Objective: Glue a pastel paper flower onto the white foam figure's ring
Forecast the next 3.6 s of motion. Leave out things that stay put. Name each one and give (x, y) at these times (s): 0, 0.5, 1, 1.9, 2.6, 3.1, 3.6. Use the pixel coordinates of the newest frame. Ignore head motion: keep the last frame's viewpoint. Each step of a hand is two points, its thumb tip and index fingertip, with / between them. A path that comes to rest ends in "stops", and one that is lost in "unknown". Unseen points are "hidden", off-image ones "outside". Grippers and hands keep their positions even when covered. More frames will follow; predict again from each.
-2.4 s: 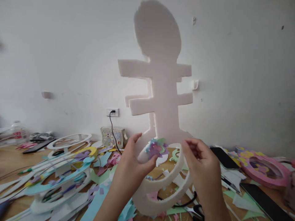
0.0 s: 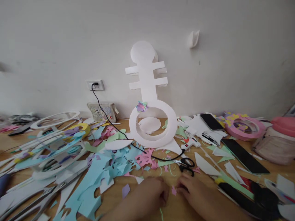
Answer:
white hot glue gun: (191, 143) (191, 143) (191, 143) (191, 143) (188, 143) (197, 132) (167, 116)
left hand: (159, 201)/(166, 206) (159, 198)/(164, 195) (161, 196)/(166, 195) (177, 184)/(173, 188) (161, 163)/(162, 170) (132, 124)/(137, 126) (132, 119)/(136, 124)
right hand: (181, 188)/(176, 191) (181, 189)/(175, 193) (176, 187)/(173, 190) (177, 184)/(169, 185) (184, 139)/(191, 148) (192, 130)/(190, 134) (161, 120)/(166, 120)

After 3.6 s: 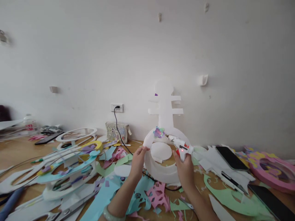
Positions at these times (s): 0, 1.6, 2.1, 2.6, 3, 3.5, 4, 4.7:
white hot glue gun: (182, 146) (181, 144) (198, 172) (200, 174) (202, 176) stops
left hand: (147, 145)/(149, 150) (147, 147)/(150, 151) (146, 147)/(149, 151) (145, 147)/(149, 150) (150, 148)/(155, 152) (152, 148)/(154, 153) (152, 150)/(155, 152) (149, 149)/(154, 146)
right hand: (175, 150)/(180, 150) (173, 147)/(177, 148) (197, 165)/(198, 165) (184, 157)/(179, 153) (159, 144)/(157, 144) (155, 147)/(154, 150) (152, 150)/(152, 150) (152, 147)/(153, 151)

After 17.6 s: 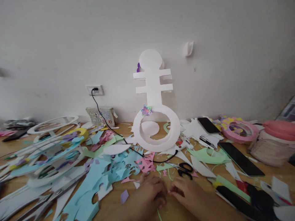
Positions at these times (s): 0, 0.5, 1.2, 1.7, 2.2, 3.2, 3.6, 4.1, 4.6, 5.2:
white foam figure with ring: (154, 102) (154, 102) (154, 102) (154, 102) (154, 102) (149, 101) (150, 101) (150, 102) stops
small pink paper flower: (169, 192) (167, 192) (166, 186) (167, 186) (163, 177) (137, 122) stops
left hand: (162, 199)/(167, 201) (165, 197)/(166, 195) (171, 186)/(164, 188) (167, 187)/(165, 191) (161, 178)/(160, 180) (137, 122)/(136, 124) (140, 124)/(132, 122) stops
right hand: (173, 192)/(171, 194) (172, 192)/(168, 194) (166, 186)/(167, 192) (166, 188)/(170, 192) (167, 179)/(167, 181) (164, 116)/(166, 114) (166, 117)/(167, 115) (166, 119)/(167, 117) stops

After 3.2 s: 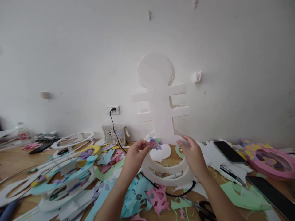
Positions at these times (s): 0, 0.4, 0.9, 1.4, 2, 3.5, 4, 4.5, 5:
left hand: (151, 146)/(150, 147) (154, 147)/(146, 144) (155, 146)/(145, 144) (154, 145)/(146, 144) (153, 145)/(147, 145) (152, 146)/(149, 145) (152, 146)/(149, 145) (151, 147)/(152, 141) (150, 146)/(151, 142)

